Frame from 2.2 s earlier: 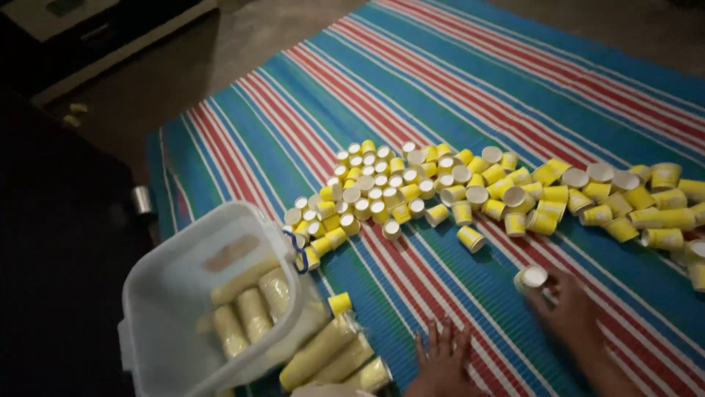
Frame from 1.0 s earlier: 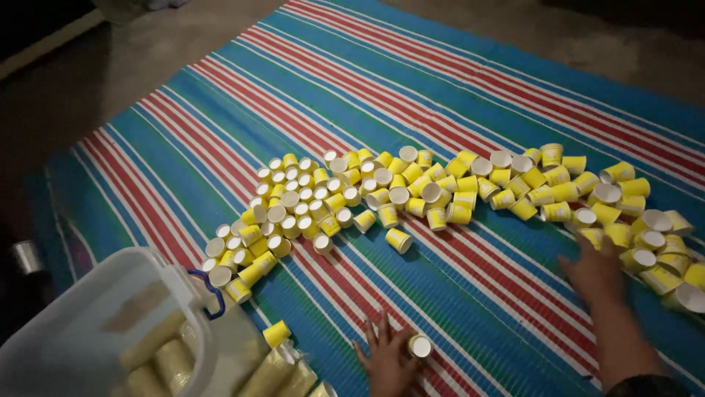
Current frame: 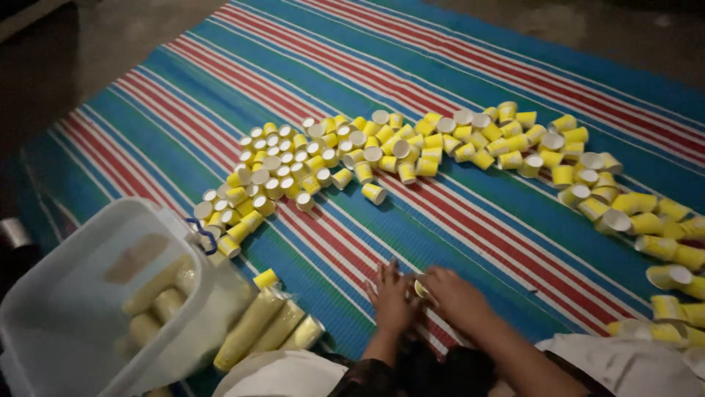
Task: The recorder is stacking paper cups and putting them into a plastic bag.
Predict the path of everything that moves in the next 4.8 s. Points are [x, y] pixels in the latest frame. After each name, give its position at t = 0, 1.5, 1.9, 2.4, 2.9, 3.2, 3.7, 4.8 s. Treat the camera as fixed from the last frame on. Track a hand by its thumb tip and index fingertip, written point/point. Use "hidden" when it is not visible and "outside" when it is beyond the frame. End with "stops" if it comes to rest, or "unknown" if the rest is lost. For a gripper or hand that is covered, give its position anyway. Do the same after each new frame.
yellow paper cup stack: [420, 290] [426, 288] [423, 289] [425, 281] [425, 271] [428, 269] [430, 266] [436, 269]
yellow paper cup: hidden [523, 271] [432, 280] [425, 277] hidden hidden hidden hidden
yellow paper cup: hidden hidden hidden hidden hidden hidden [579, 292] [438, 264]
left hand: [423, 302]/[415, 276] [426, 298]/[420, 273] [426, 298]/[417, 273] [420, 289]/[412, 261] [424, 297]/[428, 265] [423, 295]/[431, 262] [423, 299]/[422, 261] [425, 294]/[420, 258]
right hand: [427, 301]/[414, 273] [522, 278]/[532, 253] [436, 294]/[430, 271] [435, 291]/[429, 260] [550, 264]/[562, 248] [608, 306]/[629, 292] [565, 290]/[573, 276] [440, 299]/[432, 265]

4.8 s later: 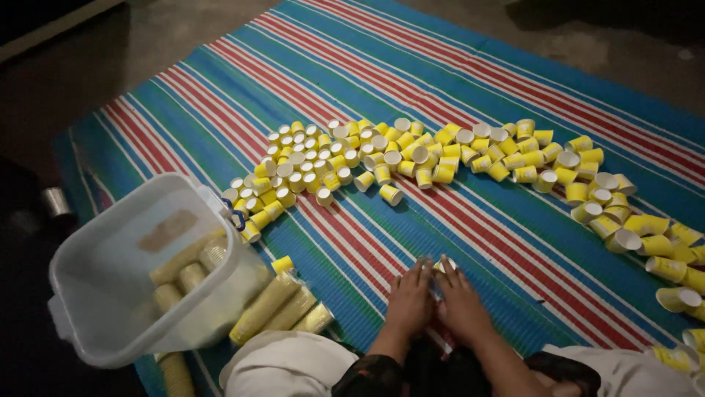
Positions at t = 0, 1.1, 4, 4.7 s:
right hand: [444, 301]/[438, 267] [687, 327]/[692, 313] unknown

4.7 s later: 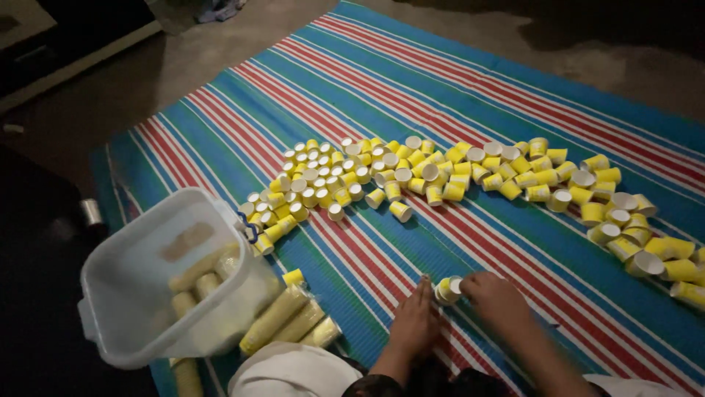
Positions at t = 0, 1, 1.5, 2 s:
left hand: [434, 310]/[426, 278] [440, 316]/[448, 280] stops

